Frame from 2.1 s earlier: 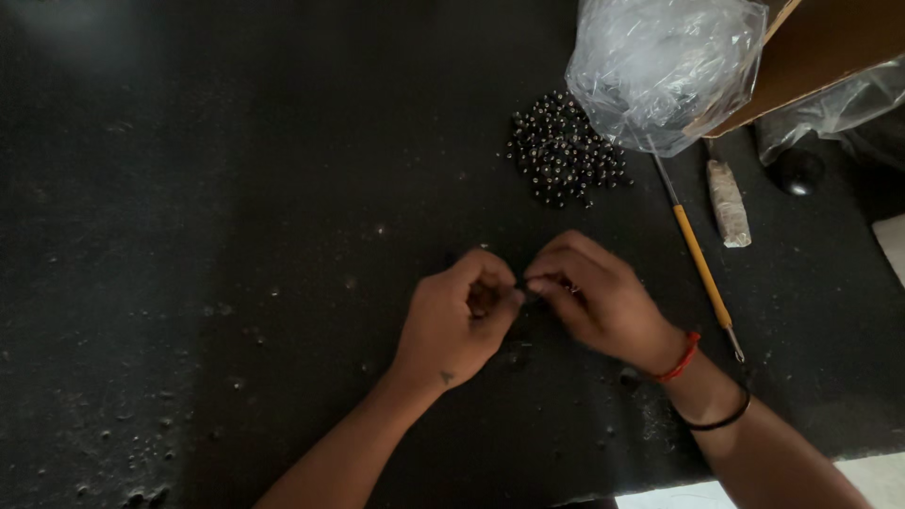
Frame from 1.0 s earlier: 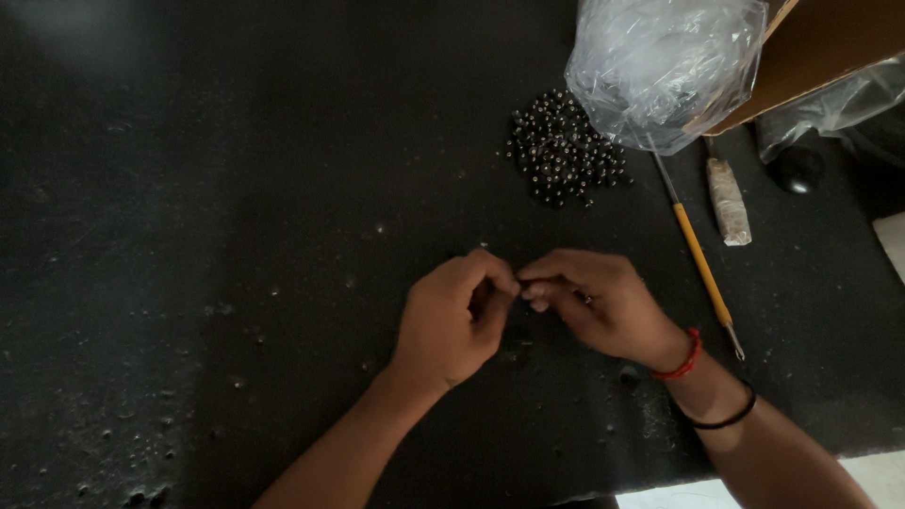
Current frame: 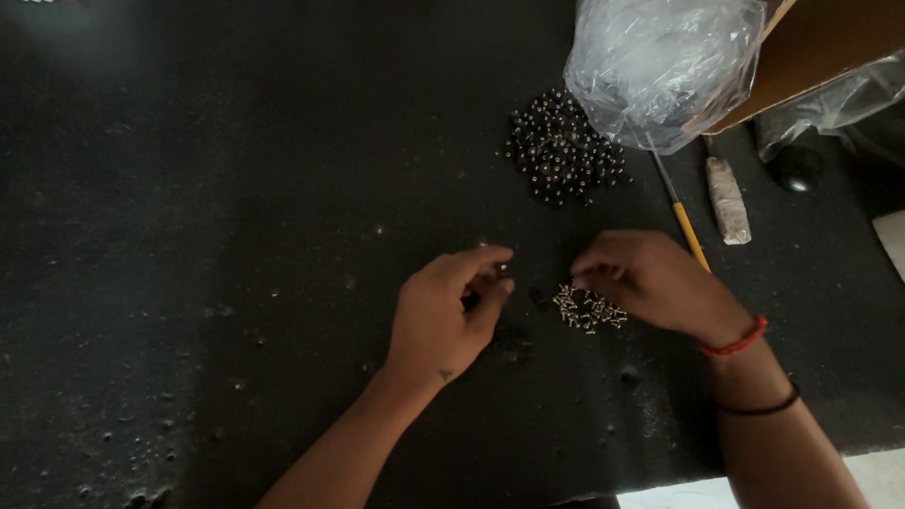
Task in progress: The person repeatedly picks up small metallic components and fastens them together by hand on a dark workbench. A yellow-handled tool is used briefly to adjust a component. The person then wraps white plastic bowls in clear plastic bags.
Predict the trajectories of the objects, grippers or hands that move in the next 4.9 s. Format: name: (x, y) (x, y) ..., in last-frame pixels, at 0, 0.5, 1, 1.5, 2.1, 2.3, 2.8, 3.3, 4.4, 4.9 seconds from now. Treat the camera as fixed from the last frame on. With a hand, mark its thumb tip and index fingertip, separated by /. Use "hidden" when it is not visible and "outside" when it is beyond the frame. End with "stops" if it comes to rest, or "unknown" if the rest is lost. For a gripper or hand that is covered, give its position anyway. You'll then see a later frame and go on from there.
small black bead-like component: hidden (508, 269) (526, 285) (526, 287) (529, 290) (555, 221) hidden hidden hidden hidden
left hand: (505, 281)/(508, 253) (506, 279)/(507, 261) (516, 293)/(516, 279) (518, 293)/(521, 281) (518, 298)/(522, 284) (519, 297)/(519, 266) (525, 312)/(524, 291) (536, 316)/(531, 297) (523, 310)/(513, 294) (513, 294)/(510, 268)
right hand: (580, 283)/(575, 273) (569, 279)/(565, 265) (538, 299)/(538, 282) (537, 302)/(537, 287) (544, 298)/(534, 289) (581, 243)/(566, 224) (569, 270)/(562, 257) (567, 269)/(555, 260) (550, 294)/(546, 277) (539, 302)/(534, 286)

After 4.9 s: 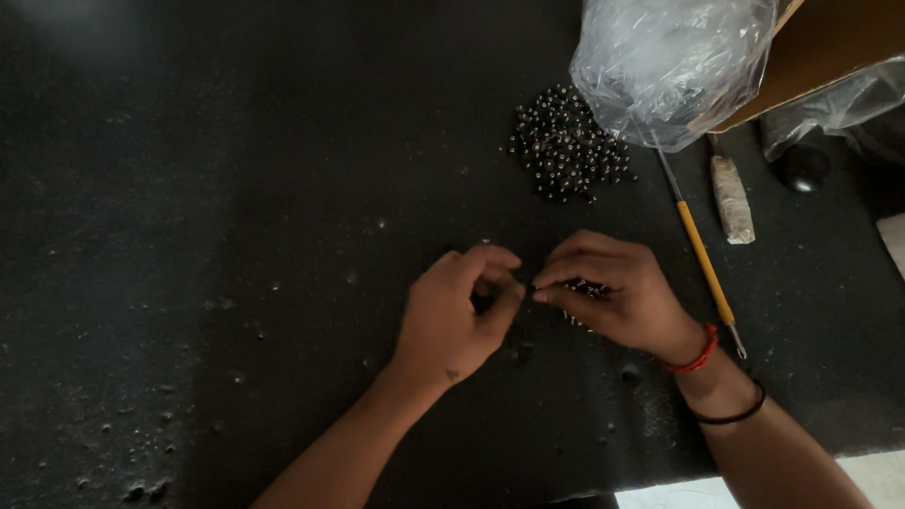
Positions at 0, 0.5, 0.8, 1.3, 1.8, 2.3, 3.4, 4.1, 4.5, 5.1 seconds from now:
small black bead-like component: (522, 279) (535, 290) (538, 294) hidden hidden hidden hidden hidden hidden hidden
small black bead-like component: hidden hidden hidden hidden (509, 269) (517, 280) (535, 283) (527, 276) hidden hidden
left hand: (516, 291)/(513, 264) (525, 292)/(522, 292) (524, 294)/(525, 293) (508, 286)/(516, 241) (514, 277)/(514, 253) (523, 289)/(517, 273) (529, 300)/(532, 275) (515, 280)/(523, 266) (477, 242)/(476, 212) (484, 321)/(483, 292)
right hand: (542, 299)/(537, 283) (548, 300)/(535, 288) (545, 300)/(538, 291) (563, 279)/(552, 238) (578, 294)/(565, 281) (567, 288)/(565, 274) (549, 292)/(540, 283) (537, 288)/(535, 277) (632, 211)/(624, 184) (571, 280)/(567, 267)

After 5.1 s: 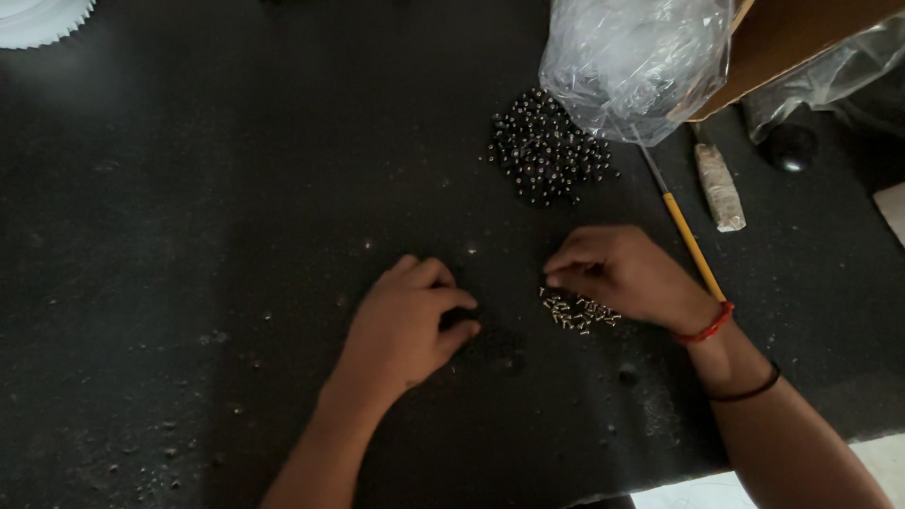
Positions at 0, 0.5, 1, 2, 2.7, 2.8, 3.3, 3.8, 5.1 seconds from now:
small black bead-like component: hidden hidden hidden hidden hidden hidden hidden (492, 279) (516, 290)
left hand: (473, 332)/(470, 304) (482, 322)/(476, 301) (489, 308)/(491, 292) (501, 302)/(499, 281) (503, 302)/(502, 295) (506, 303)/(506, 287) (489, 294)/(494, 245) (493, 292)/(496, 265) (509, 302)/(511, 283)
right hand: (555, 284)/(550, 271) (559, 277)/(548, 266) (557, 284)/(557, 272) (524, 310)/(529, 294) (525, 307)/(515, 290) (525, 305)/(517, 294) (559, 262)/(543, 247) (539, 289)/(530, 275) (530, 297)/(526, 279)

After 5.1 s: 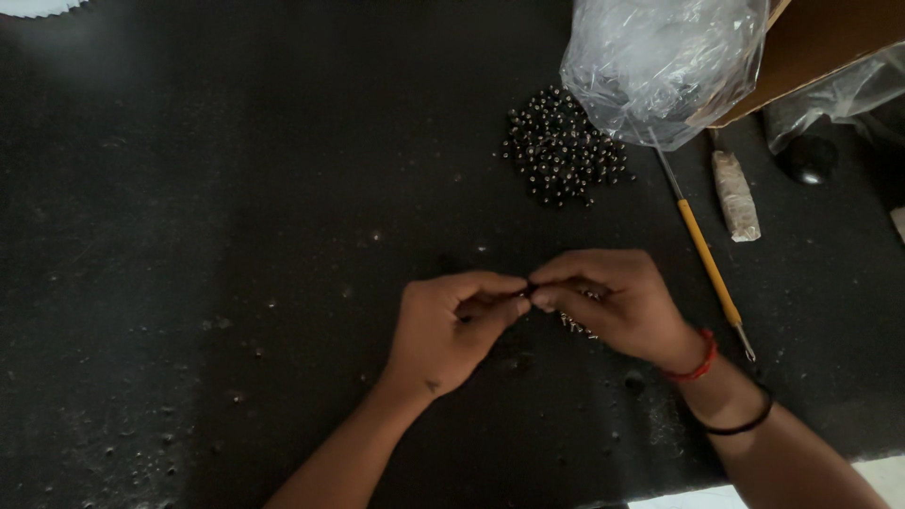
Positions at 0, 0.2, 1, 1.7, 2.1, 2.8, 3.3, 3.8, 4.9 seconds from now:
small black bead-like component: hidden hidden hidden hidden hidden hidden (501, 288) (527, 304) hidden
left hand: (522, 302)/(525, 283) (519, 301)/(522, 286) (519, 301)/(526, 288) (516, 303)/(527, 286) (511, 290)/(511, 277) (499, 302)/(494, 284) (498, 301)/(494, 281) (513, 309)/(511, 308) (498, 285)/(505, 256)
right hand: (543, 298)/(539, 279) (537, 309)/(546, 290) (538, 310)/(548, 294) (546, 305)/(541, 295) (535, 290)/(527, 280) (562, 311)/(549, 298) (538, 315)/(538, 298) (536, 317)/(526, 302) (573, 308)/(568, 298)

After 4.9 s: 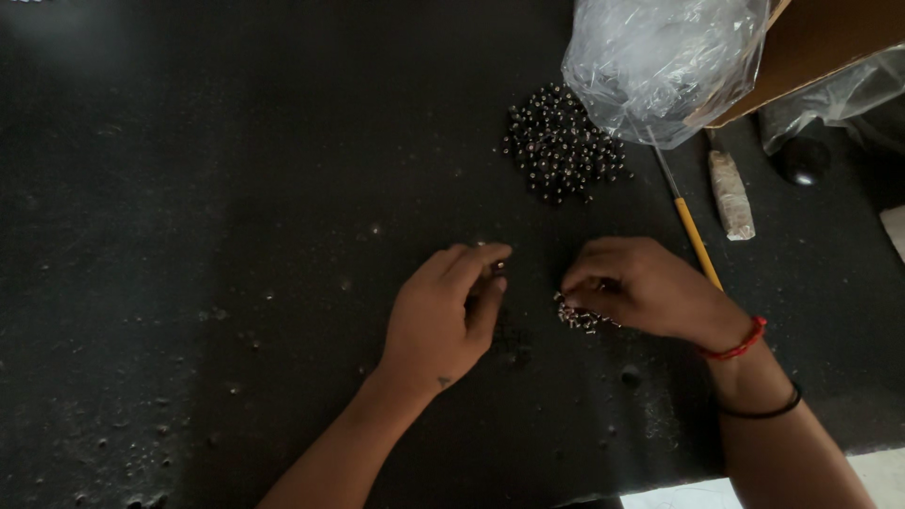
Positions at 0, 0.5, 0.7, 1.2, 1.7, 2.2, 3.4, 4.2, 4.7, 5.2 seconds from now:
small black bead-like component: (501, 266) (499, 269) (498, 269) (496, 267) (517, 275) (521, 280) (526, 283) hidden hidden hidden
left hand: (496, 279)/(503, 250) (500, 283)/(502, 257) (501, 281)/(504, 254) (495, 281)/(498, 255) (507, 287)/(507, 269) (508, 287)/(510, 277) (514, 295)/(517, 283) (502, 329)/(477, 311) (495, 311)/(485, 293) (491, 309)/(481, 294)
right hand: (571, 303)/(565, 293) (570, 301)/(564, 291) (575, 301)/(563, 283) (572, 306)/(564, 293) (536, 292)/(532, 281) (531, 293)/(530, 278) (540, 292)/(540, 273) (580, 260)/(566, 248) (567, 275)/(557, 262) (561, 286)/(561, 271)

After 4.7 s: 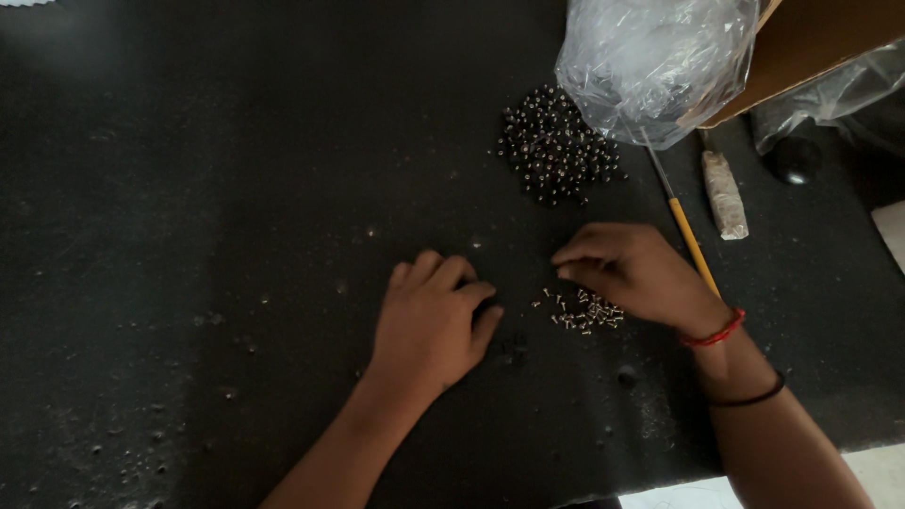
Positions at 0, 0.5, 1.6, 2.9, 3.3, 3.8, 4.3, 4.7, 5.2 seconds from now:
small black bead-like component: hidden (492, 301) (518, 301) hidden hidden hidden hidden hidden hidden
small black bead-like component: hidden hidden hidden (495, 273) (495, 273) (512, 288) (517, 289) (516, 287) (510, 284)
left hand: (494, 311)/(484, 293) (490, 309)/(480, 295) (504, 309)/(503, 307) (495, 283)/(496, 264) (494, 283)/(495, 266) (506, 299)/(506, 284) (507, 299)/(511, 281) (506, 295)/(508, 280) (499, 293)/(502, 278)
right hand: (565, 275)/(554, 263) (559, 286)/(559, 271) (527, 312)/(518, 297) (538, 321)/(537, 307) (544, 324)/(539, 314) (525, 300)/(549, 296) (536, 296)/(527, 265) (529, 295)/(520, 285) (521, 294)/(517, 287)

